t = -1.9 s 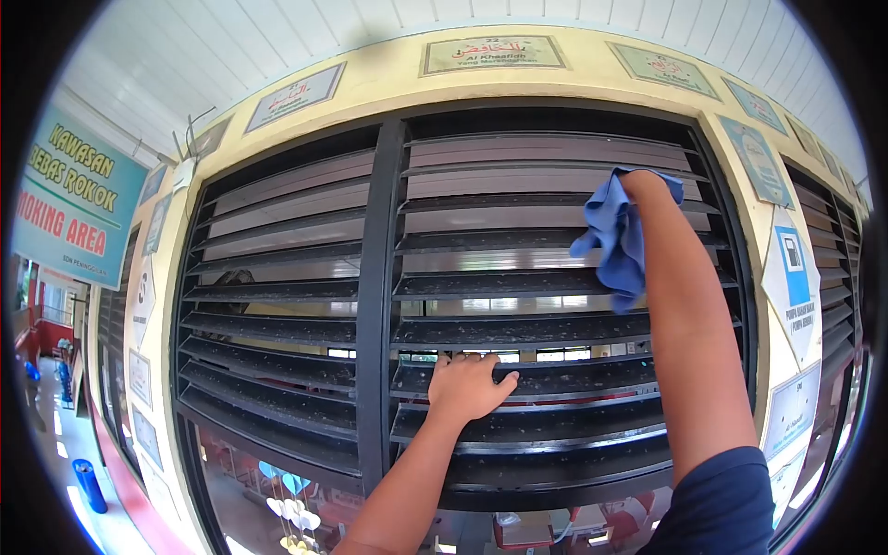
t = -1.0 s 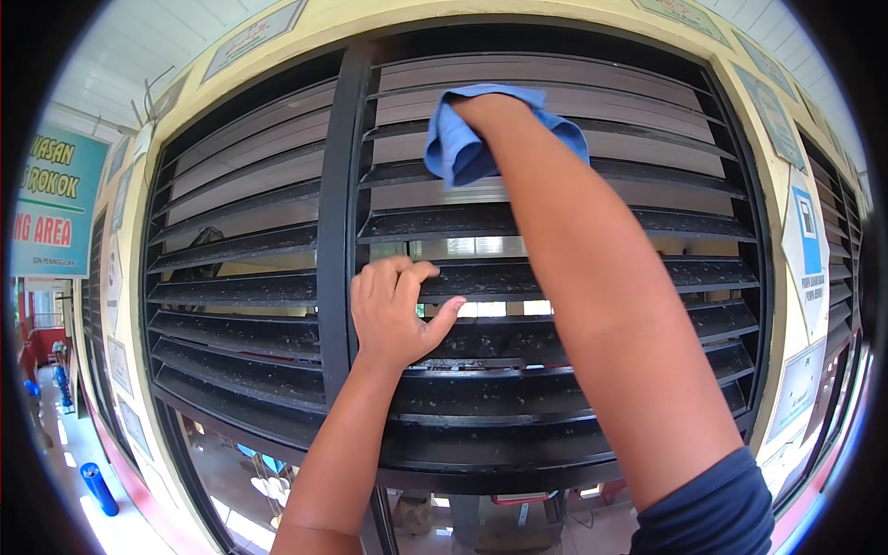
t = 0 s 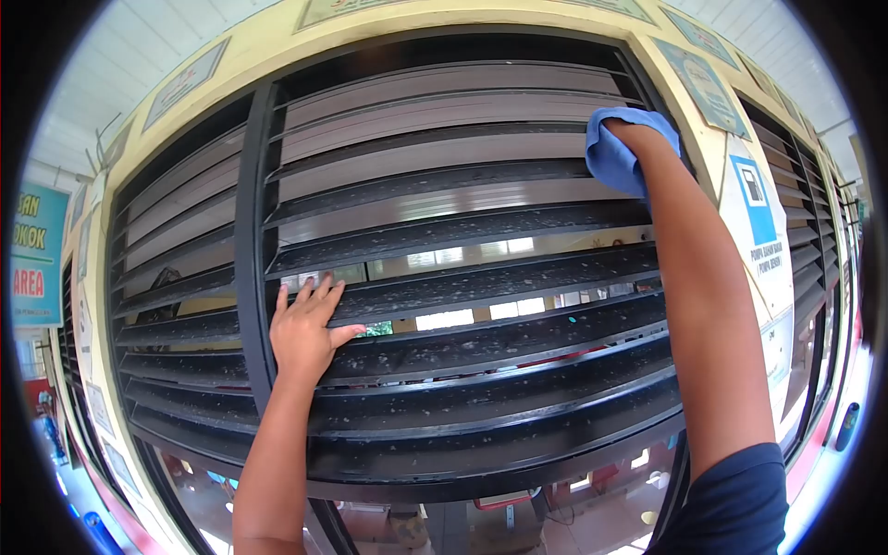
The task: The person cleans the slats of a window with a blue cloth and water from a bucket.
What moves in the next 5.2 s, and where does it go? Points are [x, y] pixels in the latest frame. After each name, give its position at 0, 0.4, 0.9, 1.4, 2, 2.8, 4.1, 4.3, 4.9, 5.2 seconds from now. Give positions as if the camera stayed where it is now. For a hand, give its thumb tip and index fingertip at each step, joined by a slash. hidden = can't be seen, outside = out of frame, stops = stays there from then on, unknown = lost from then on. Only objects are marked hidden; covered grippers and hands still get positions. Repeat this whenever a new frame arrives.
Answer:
blue cloth: [620, 146] [441, 165] [592, 153] [410, 148] [296, 191] [652, 147] [612, 157] [614, 147] [643, 147] [624, 142]
right hand: [604, 129]/[610, 126] [397, 161]/[400, 152] [554, 126]/[561, 125] [355, 147]/[378, 152] [271, 187]/[282, 179] [647, 107]/[647, 98] [590, 118]/[586, 113] [612, 125]/[607, 122] [610, 134]/[616, 129] [614, 120]/[624, 115]

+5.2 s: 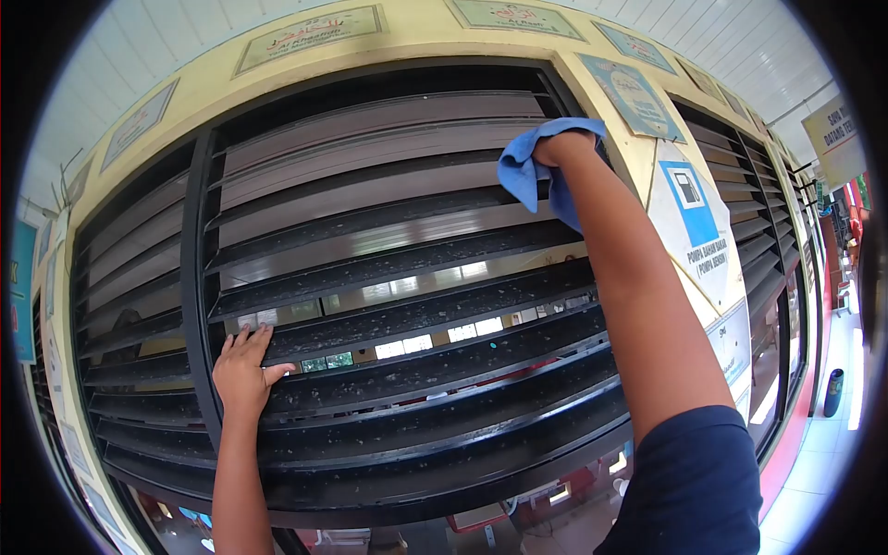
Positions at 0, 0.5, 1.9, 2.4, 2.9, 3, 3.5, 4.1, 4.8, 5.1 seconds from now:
blue cloth: [544, 164] [562, 175] [366, 191] [247, 237] [285, 237] [343, 217] [554, 172] [572, 180] [594, 233] [607, 282]
left hand: [296, 370]/[265, 327] [295, 369]/[264, 328] [294, 365]/[265, 332] [295, 365]/[264, 339] [290, 367]/[265, 331] [290, 367]/[265, 329] [288, 367]/[263, 329] [281, 362]/[260, 327] [276, 356]/[257, 325] [269, 352]/[255, 324]
right hand: [532, 143]/[544, 137] [542, 142]/[557, 133] [308, 197]/[319, 185] [210, 238]/[211, 227] [266, 227]/[269, 210] [327, 203]/[330, 187] [534, 165]/[541, 140] [557, 154]/[562, 141] [568, 233]/[566, 221] [591, 232]/[572, 239]

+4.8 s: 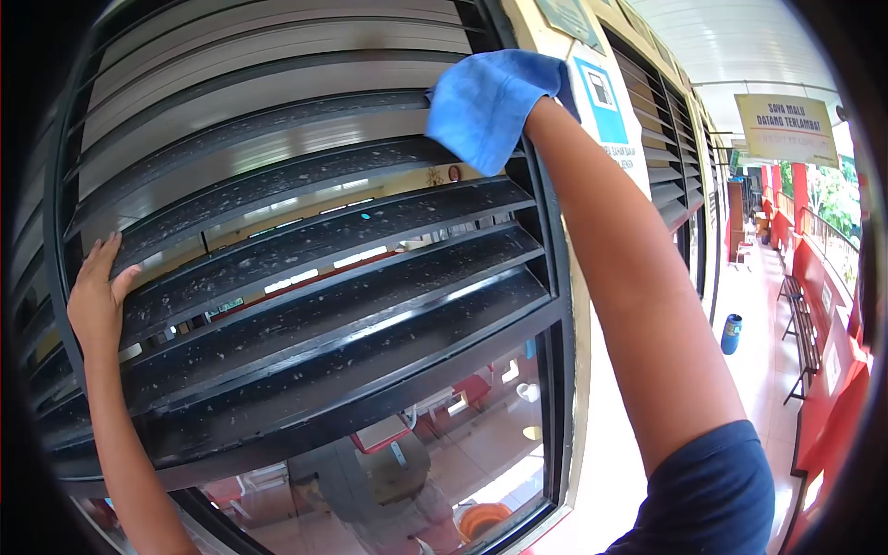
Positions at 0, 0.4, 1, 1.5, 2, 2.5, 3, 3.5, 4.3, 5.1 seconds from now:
blue cloth: [493, 104] [504, 157] [529, 229] [641, 483] [659, 494] [648, 516] [608, 508] [540, 491] [442, 452] [446, 434]
right hand: [462, 100]/[460, 90] [490, 101]/[466, 108] [537, 196]/[535, 168] [618, 469]/[629, 457] [651, 477]/[664, 472] [632, 488]/[637, 485] [584, 506]/[594, 494] [519, 482]/[522, 477] [418, 426]/[427, 408] [411, 399]/[429, 355]

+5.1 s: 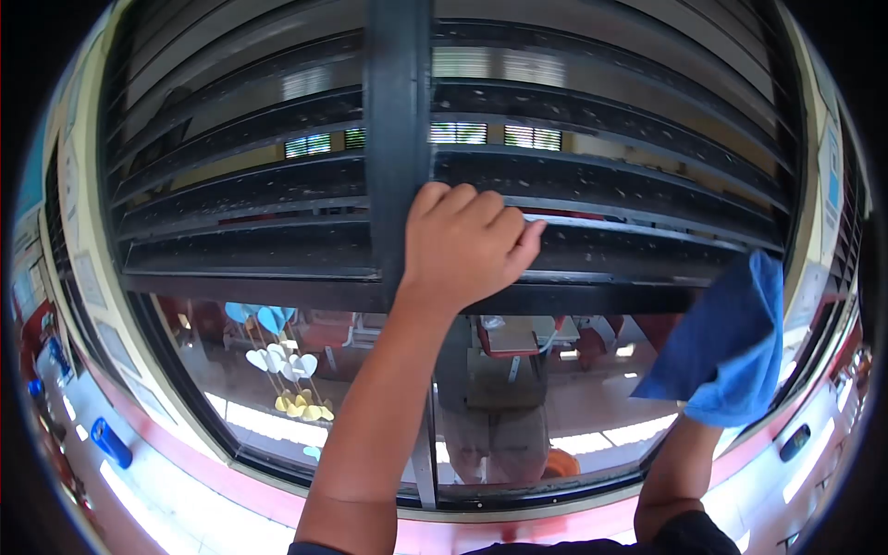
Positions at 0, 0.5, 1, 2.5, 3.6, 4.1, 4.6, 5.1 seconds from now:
blue cloth: [724, 344] [621, 243] [550, 176] [754, 227] [761, 233] [774, 218] [615, 180] [537, 141]
left hand: [529, 221]/[502, 236] [523, 226]/[498, 241] [497, 244]/[487, 245] [497, 248]/[479, 258] [656, 291]/[611, 251] [650, 302]/[621, 270] [522, 272]/[511, 256] [511, 267]/[497, 254]
right hand: [722, 304]/[734, 279] [719, 183]/[683, 136] [644, 108]/[572, 53] [804, 191]/[790, 154] [809, 221]/[798, 190] [802, 194]/[792, 158] [653, 113]/[629, 86] [495, 89]/[505, 71]

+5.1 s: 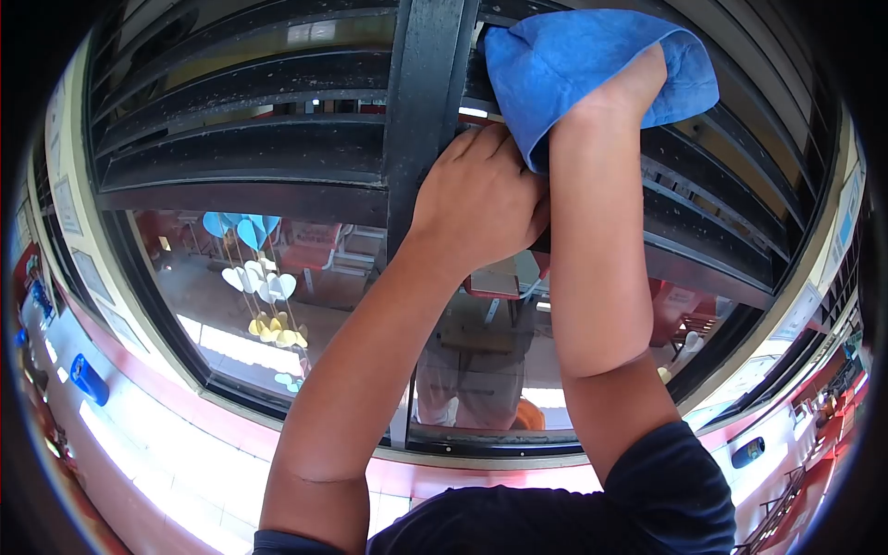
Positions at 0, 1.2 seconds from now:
blue cloth: [590, 72] [585, 106]
right hand: [558, 8]/outside [674, 64]/[623, 10]

